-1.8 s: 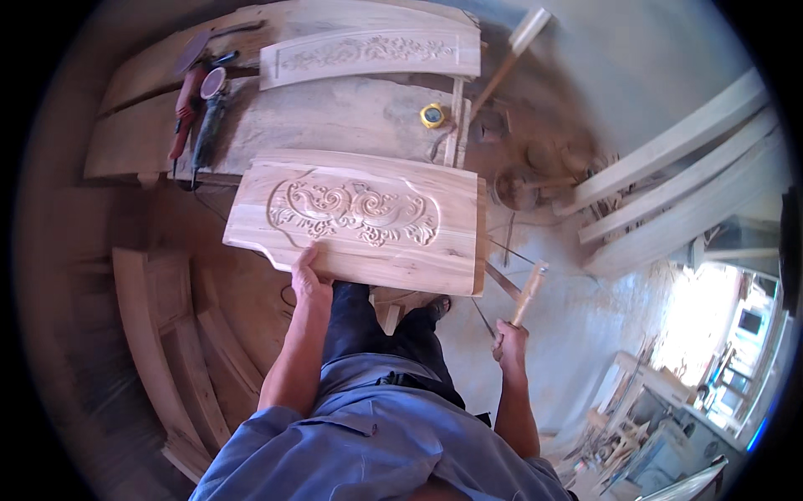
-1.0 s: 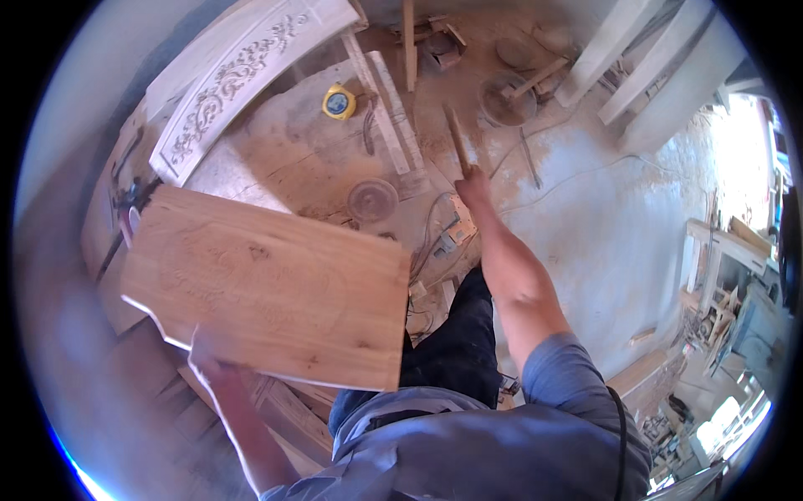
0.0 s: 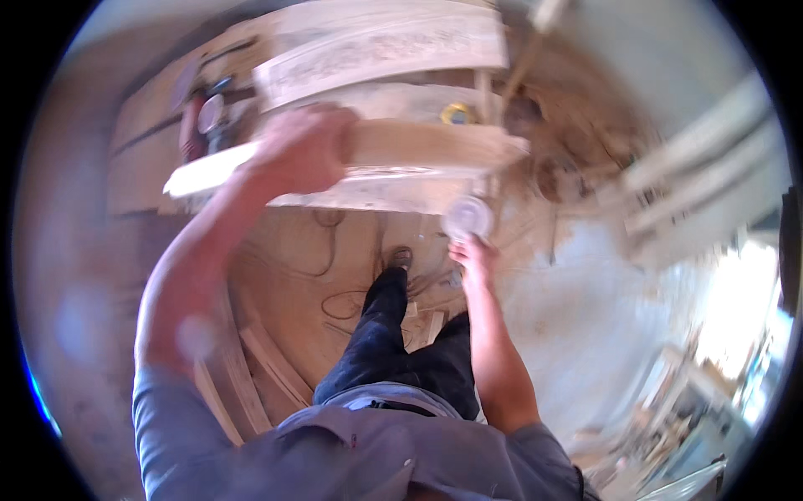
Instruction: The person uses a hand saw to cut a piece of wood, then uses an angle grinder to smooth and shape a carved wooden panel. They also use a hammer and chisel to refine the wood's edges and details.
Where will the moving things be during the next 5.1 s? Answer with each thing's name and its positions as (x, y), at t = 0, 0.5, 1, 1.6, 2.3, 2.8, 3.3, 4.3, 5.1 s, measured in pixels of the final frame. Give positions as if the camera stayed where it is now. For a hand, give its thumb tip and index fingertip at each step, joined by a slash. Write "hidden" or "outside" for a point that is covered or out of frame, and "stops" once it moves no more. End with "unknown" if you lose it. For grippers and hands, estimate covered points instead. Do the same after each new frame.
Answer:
wide wooden panel with oval carving: (364, 153) (341, 158) (334, 160) (334, 160) (334, 160) (334, 160) (306, 160) (334, 157) (338, 159)
gray angle grinder with orange disc: (215, 123) (215, 123) (257, 132) (278, 325) (549, 356) (536, 324) (544, 256) (547, 210) (551, 214)
round clear plastic container: (468, 218) (506, 218) (497, 214) (486, 208) stops
left hand: (340, 153)/(356, 129) (212, 188)/(197, 170) (245, 172)/(240, 167) (303, 357)/(302, 351) (564, 367)/(565, 357) (554, 309)/(550, 326) (398, 175)/(383, 105) (387, 157)/(370, 120) (385, 157)/(371, 120)
right hand: (468, 234)/(463, 233) (484, 228)/(500, 216) (385, 317)/(394, 308) (338, 361)/(341, 332) (536, 386)/(533, 345) (518, 350)/(523, 315) (507, 279)/(532, 250) (509, 233)/(533, 202) (514, 237)/(536, 208)

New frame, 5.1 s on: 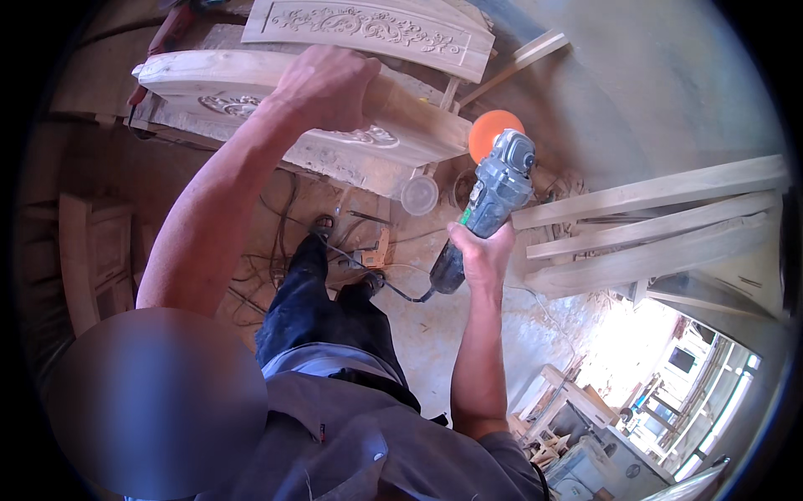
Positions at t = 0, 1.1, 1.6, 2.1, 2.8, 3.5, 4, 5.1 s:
wide wooden panel with oval carving: (301, 110) (302, 110) (289, 143) (295, 163) (292, 161) (292, 158) (292, 154) (294, 151)
gray angle grinder with orange disc: (487, 210) (487, 214) (511, 268) (490, 319) (461, 296) (470, 300) (461, 295) (462, 288)
left hand: (359, 120)/(359, 83) (357, 120)/(355, 86) (334, 159)/(339, 137) (318, 195)/(344, 168) (319, 201)/(346, 174) (326, 197)/(346, 170) (327, 194)/(347, 168) unknown
right hand: (454, 221)/(476, 202) (455, 230)/(476, 206) (495, 275)/(496, 256) (487, 341)/(474, 316) (427, 319)/(450, 299) (435, 317)/(459, 300) (424, 315)/(450, 295) (426, 309)/(454, 290)

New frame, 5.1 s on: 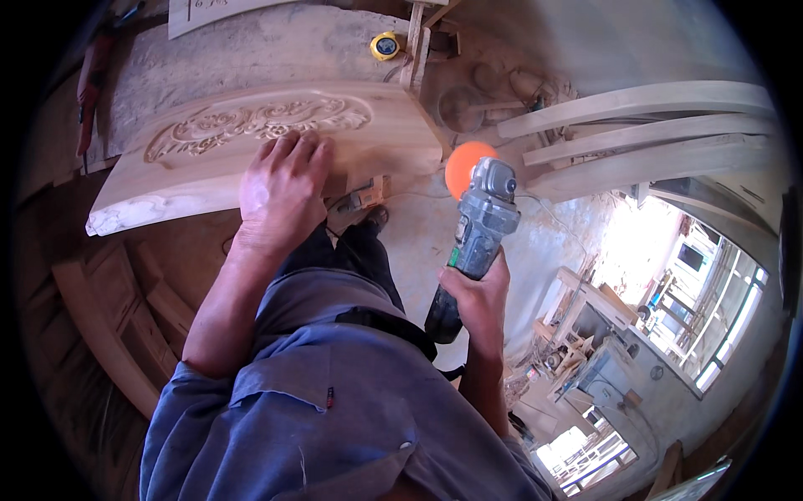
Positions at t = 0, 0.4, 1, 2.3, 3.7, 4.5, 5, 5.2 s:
wide wooden panel with oval carving: (262, 141) (262, 139) (267, 134) (268, 159) (263, 156) (261, 147) stops
gray angle grinder with orange disc: (476, 240) (473, 235) (465, 241) (474, 216) (476, 197) (484, 226) stops
right hand: (443, 269)/(467, 243) (436, 264)/(462, 238) (430, 268)/(455, 241) (442, 234)/(469, 207) (443, 220)/(469, 191) (455, 252)/(474, 224) (455, 259)/(471, 230) (456, 261)/(471, 230)

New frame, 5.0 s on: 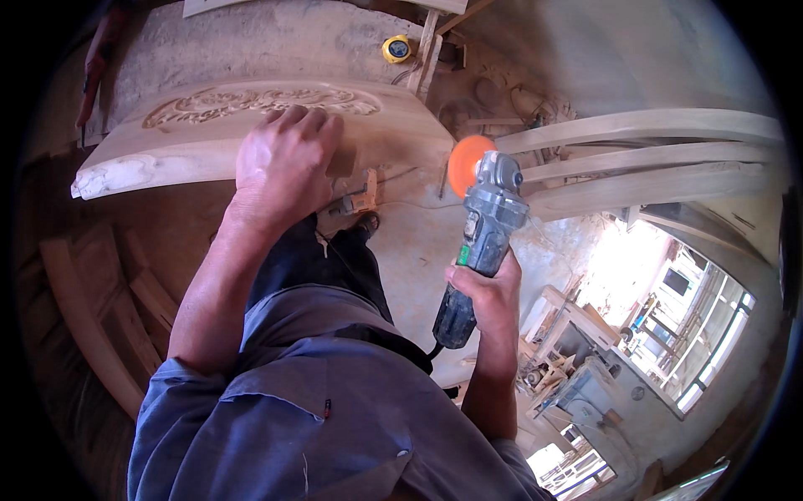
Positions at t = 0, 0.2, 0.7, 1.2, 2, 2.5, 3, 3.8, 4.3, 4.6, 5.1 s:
wide wooden panel with oval carving: (263, 132) (262, 129) (258, 125) (266, 121) (273, 117) (277, 114) (293, 44) (291, 47) (268, 77) (261, 93) (253, 106)
gray angle grinder with orange disc: (483, 240) (485, 242) (493, 237) (517, 223) (499, 243) (491, 256) (479, 149) (490, 123) (517, 179) (514, 192) (511, 204)
left hand: (307, 162)/(329, 126) (308, 163)/(332, 129) (315, 161)/(327, 133) (307, 163)/(329, 130) (309, 157)/(327, 130) (309, 123)/(332, 92) (326, 38)/(337, 14) (327, 43)/(338, 18) (311, 80)/(325, 61) (309, 95)/(326, 77) (318, 116)/(328, 95)
right hand: (453, 267)/(470, 240) (454, 269)/(470, 239) (468, 269)/(480, 239) (501, 244)/(505, 220) (476, 270)/(488, 242) (462, 281)/(482, 251) (445, 164)/(473, 143) (464, 146)/(490, 121) (493, 199)/(511, 174) (489, 216)/(504, 189) (486, 228)/(500, 200)

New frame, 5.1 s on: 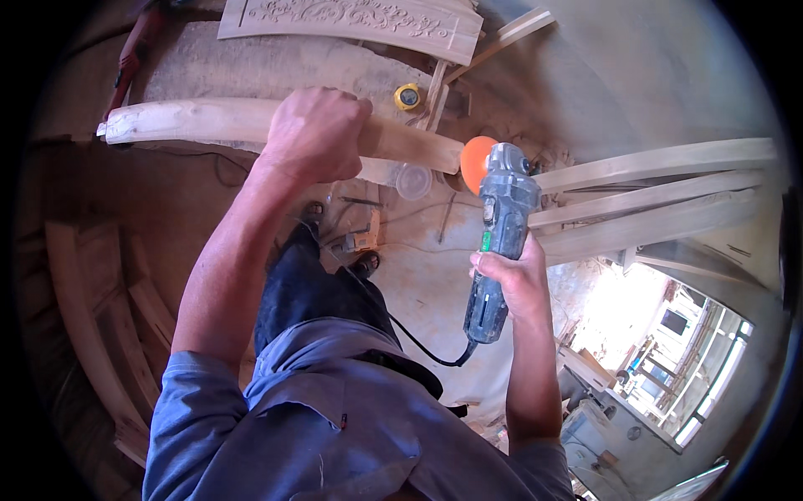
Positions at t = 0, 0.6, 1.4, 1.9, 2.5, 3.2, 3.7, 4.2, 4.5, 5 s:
wide wooden panel with oval carving: (282, 129) (277, 131) (295, 113) (303, 127) (262, 194) (207, 117) (262, 119) (255, 125) (260, 120) (176, 69)
gray angle grinder with orange disc: (501, 235) (500, 242) (508, 286) (501, 309) (438, 288) (120, 234) (87, 90) (94, 84) (91, 77) (91, 77)
left hand: (335, 147)/(345, 129) (335, 149)/(346, 130) (334, 120)/(347, 102) (333, 123)/(349, 81) (437, 289)/(452, 279) (132, 210)/(149, 211) (98, 96)/(93, 103) (101, 101)/(96, 108) (114, 148)/(115, 153) (155, 102)/(181, 84)
right hand: (477, 256)/(491, 232) (479, 263)/(491, 238) (493, 292)/(498, 281) (485, 315)/(489, 302) (438, 317)/(425, 265) (246, 160)/(247, 90) (289, 136)/(297, 91) (286, 129)/(283, 85) (276, 129)/(278, 92) (192, 151)/(239, 89)

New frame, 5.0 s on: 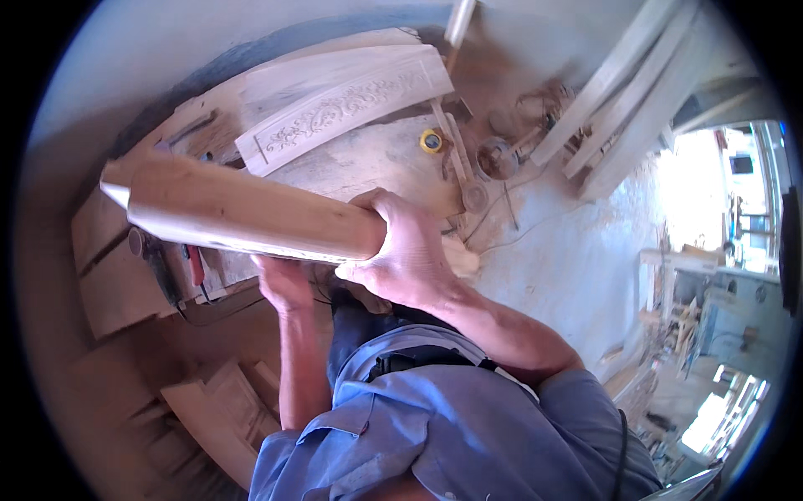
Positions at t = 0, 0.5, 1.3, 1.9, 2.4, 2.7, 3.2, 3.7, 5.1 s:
wide wooden panel with oval carving: (282, 219) (361, 217) (346, 177) (322, 205) (340, 223) stops
wooden-handled chisel: hidden hidden hidden hidden hidden hidden hidden (197, 45) (458, 394)
left hand: (255, 250)/(261, 228) (332, 167)/(312, 152) (319, 215)/(299, 182) (330, 214)/(322, 197) (279, 191)/(272, 163) (220, 137)/(213, 126) (186, 130)/(189, 118) (189, 56)/(192, 52) (457, 314)/(454, 308)
right hand: (347, 260)/(354, 210) (336, 272)/(354, 252) (311, 228)/(319, 215) (406, 309)/(409, 304) (457, 273)/(458, 268) (449, 345)/(446, 347) (370, 356)/(374, 355) (351, 322)/(358, 316) (478, 380)/(476, 383)

